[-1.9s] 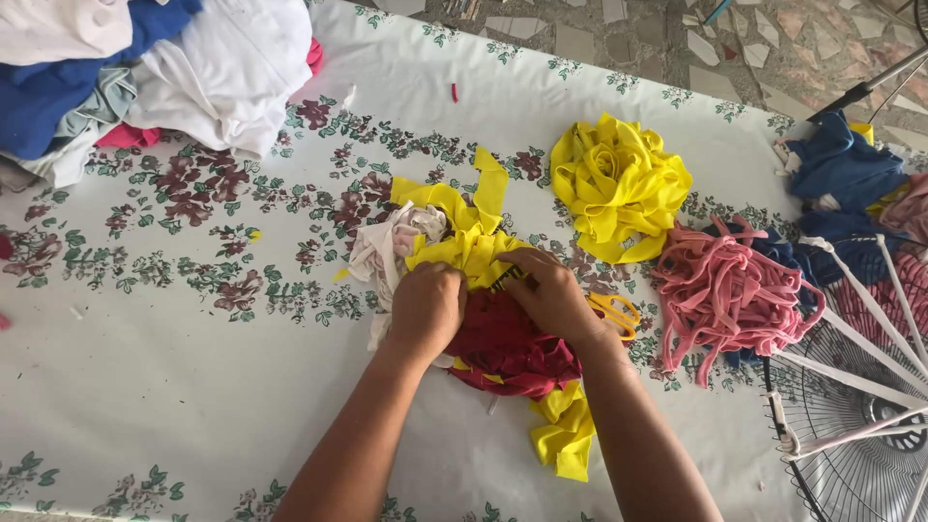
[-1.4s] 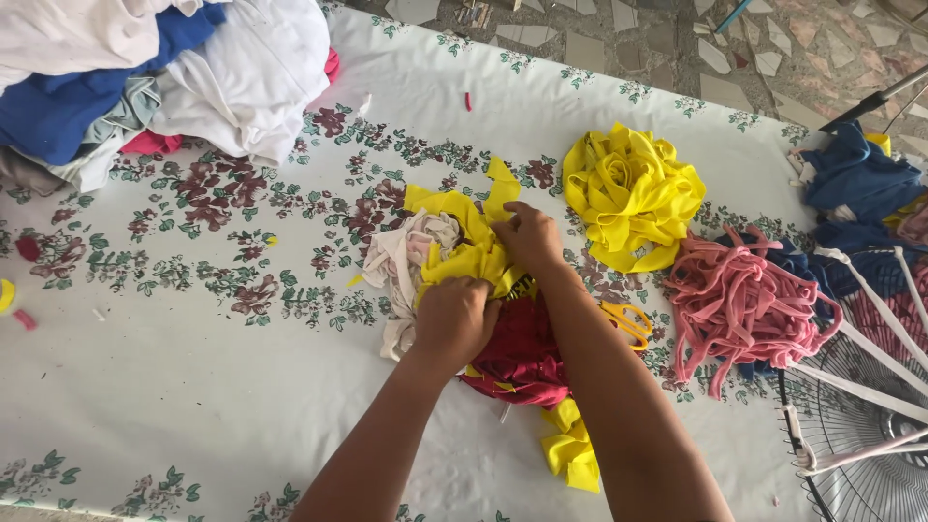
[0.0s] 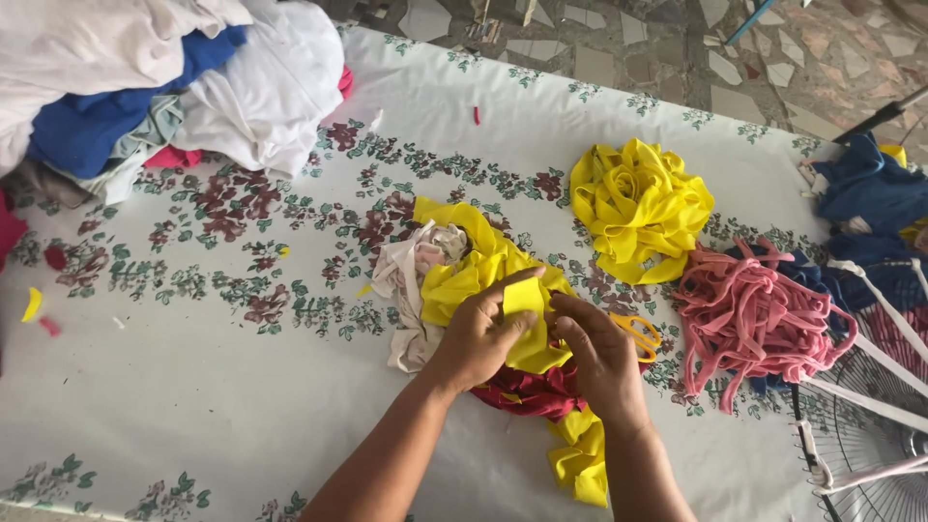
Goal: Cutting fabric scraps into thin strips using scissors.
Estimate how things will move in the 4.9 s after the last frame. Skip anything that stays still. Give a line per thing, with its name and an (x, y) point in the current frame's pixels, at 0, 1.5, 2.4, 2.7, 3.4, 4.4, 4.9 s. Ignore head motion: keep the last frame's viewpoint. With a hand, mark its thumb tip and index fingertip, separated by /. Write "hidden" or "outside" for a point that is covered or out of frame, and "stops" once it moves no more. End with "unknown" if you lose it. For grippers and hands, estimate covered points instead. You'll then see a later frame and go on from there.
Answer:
left hand: (531, 307)/(539, 274) (549, 315)/(553, 291) (550, 339)/(541, 320) (552, 350)/(541, 328) (543, 340)/(546, 332) (553, 337)/(556, 330) (552, 323)/(556, 317)
right hand: (558, 319)/(550, 302) (564, 330)/(571, 288) (562, 358)/(551, 338) (570, 340)/(559, 328) (577, 335)/(590, 326) (567, 335)/(580, 290) (568, 321)/(566, 311)

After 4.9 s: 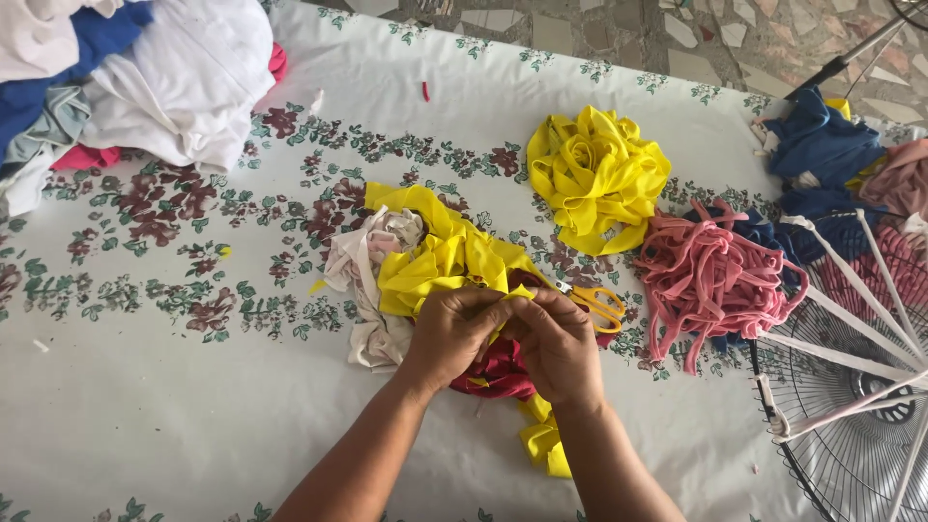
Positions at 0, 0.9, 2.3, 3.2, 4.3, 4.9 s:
long yellow printed fabric strip: (452, 261) (447, 260) (452, 266) (463, 263) (476, 285) (472, 276)
left hand: (508, 308)/(511, 302) (488, 300)/(497, 300) (489, 313)/(494, 311) (489, 290)/(487, 295) (528, 276)/(523, 279) (521, 282)/(522, 284)
right hand: (524, 303)/(521, 293) (507, 310)/(500, 303) (520, 320)/(515, 304) (610, 324)/(601, 296) (597, 348)/(562, 282) (596, 347)/(564, 291)

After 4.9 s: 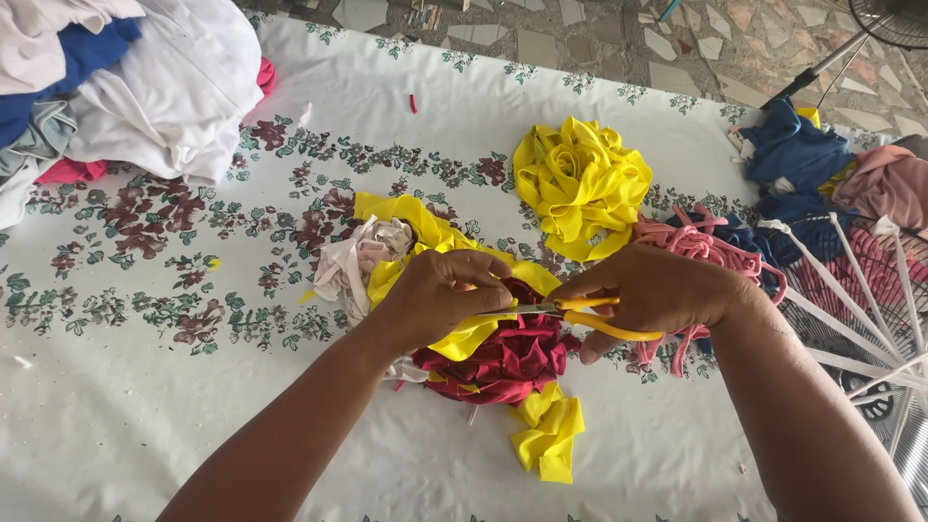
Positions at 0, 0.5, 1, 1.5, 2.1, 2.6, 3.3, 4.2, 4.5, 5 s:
orange-handled scissors: (571, 310) (566, 312) (556, 278) stops
long yellow printed fabric strip: (457, 290) (457, 289) (446, 271) (438, 272) (434, 269) (437, 276) stops
left hand: (505, 296)/(507, 298) (499, 298)/(499, 301) (475, 290)/(479, 290) (488, 299)/(493, 303) (484, 306)/(487, 305) (490, 325)/(502, 327) (496, 336)/(501, 327) (483, 317)/(484, 319) (477, 321)/(492, 318) (475, 319)/(487, 299)
right hand: (581, 360)/(550, 304) (576, 359)/(551, 304) (575, 301)/(568, 269) (503, 310)/(503, 306) (505, 302)/(496, 314) (506, 311)/(497, 317) (509, 328)/(506, 323) (491, 342)/(492, 323) (493, 335)/(487, 326) (480, 339)/(473, 331)

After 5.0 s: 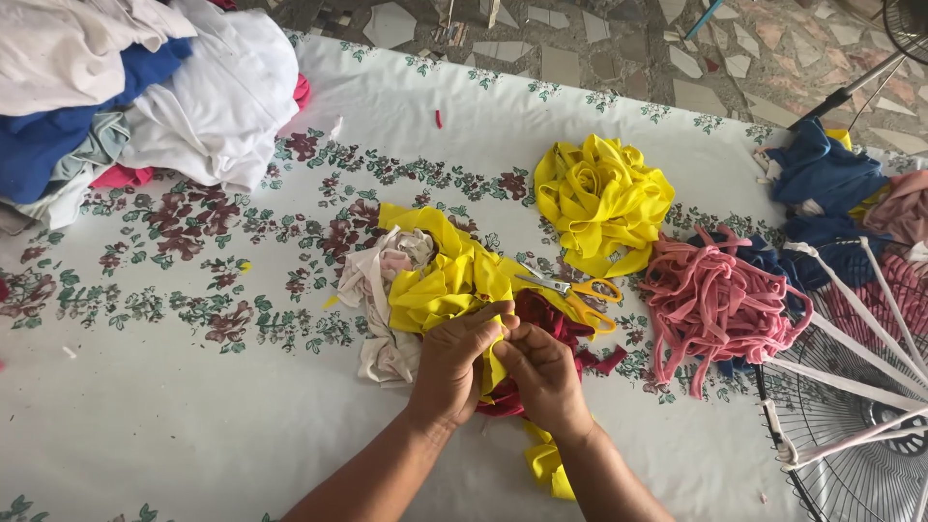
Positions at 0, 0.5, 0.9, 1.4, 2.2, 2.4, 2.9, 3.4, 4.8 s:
long yellow printed fabric strip: (455, 287) (453, 273) (466, 286) (461, 285) (449, 284) (420, 286) (437, 292) (443, 289) (460, 278)
left hand: (496, 330)/(509, 311) (459, 290)/(470, 291) (384, 273)/(387, 277) (349, 275)/(345, 287) (370, 303)/(379, 280) (486, 372)/(485, 358) (487, 325)/(486, 331) (490, 330)/(487, 330) (439, 276)/(450, 289)
right hand: (500, 350)/(494, 342) (500, 347)/(484, 371) (608, 292)/(619, 333) (706, 295)/(715, 311) (511, 253)/(508, 246) (447, 246)/(448, 199) (479, 296)/(480, 285) (473, 293)/(481, 255) (545, 265)/(538, 265)

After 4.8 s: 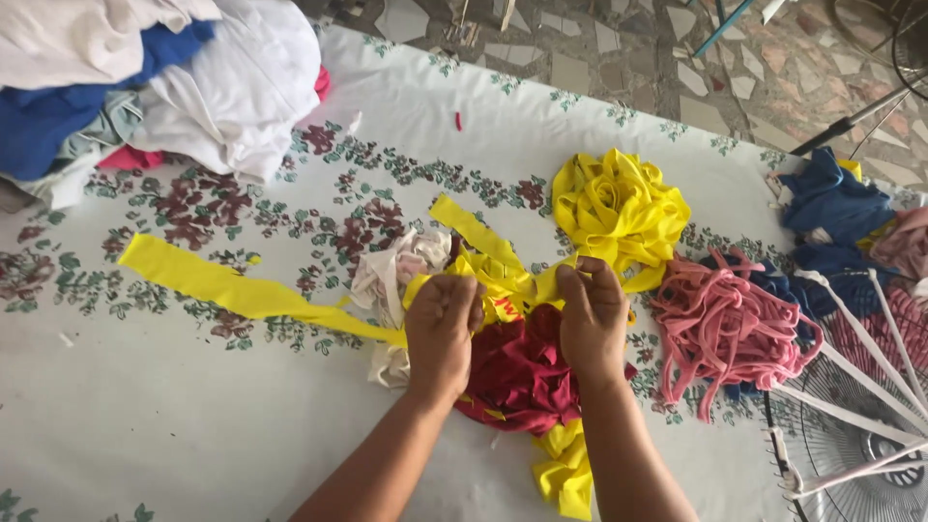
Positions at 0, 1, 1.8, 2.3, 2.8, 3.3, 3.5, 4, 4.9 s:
left hand: (469, 279)/(478, 293) (513, 310)/(499, 309) (508, 308)/(493, 309) (507, 305)/(493, 309) (510, 309)/(494, 308) (519, 316)/(509, 315) (514, 304)/(514, 310) (522, 320)/(511, 316) (522, 327)/(512, 319)
right hand: (573, 274)/(565, 273) (541, 309)/(547, 302) (527, 313)/(524, 308) (522, 320)/(518, 311) (525, 332)/(517, 309) (532, 330)/(534, 319) (538, 323)/(541, 319) (537, 327)/(540, 319) (535, 334)/(540, 323)

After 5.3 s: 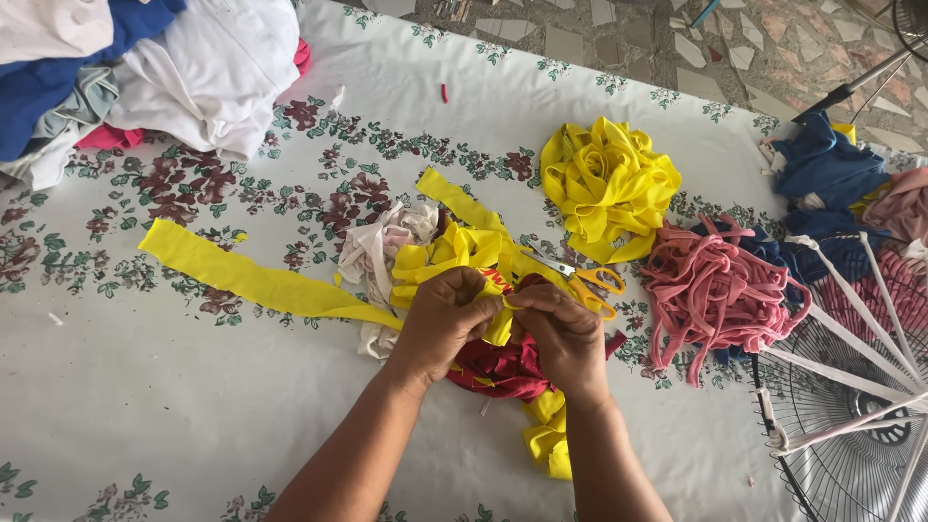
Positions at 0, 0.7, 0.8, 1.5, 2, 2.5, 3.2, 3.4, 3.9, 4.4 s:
orange-handled scissors: (581, 277) (581, 277) (581, 277) (592, 275) (569, 309) (571, 308) (571, 311) (570, 312) (570, 304) (580, 259)
right hand: (521, 309)/(513, 302) (519, 311)/(506, 307) (543, 290)/(534, 282) (606, 294)/(605, 273) (578, 358)/(554, 298) (575, 362)/(550, 304) (573, 359)/(548, 311) (574, 359)/(549, 314) (583, 348)/(551, 293) (526, 299)/(529, 254)

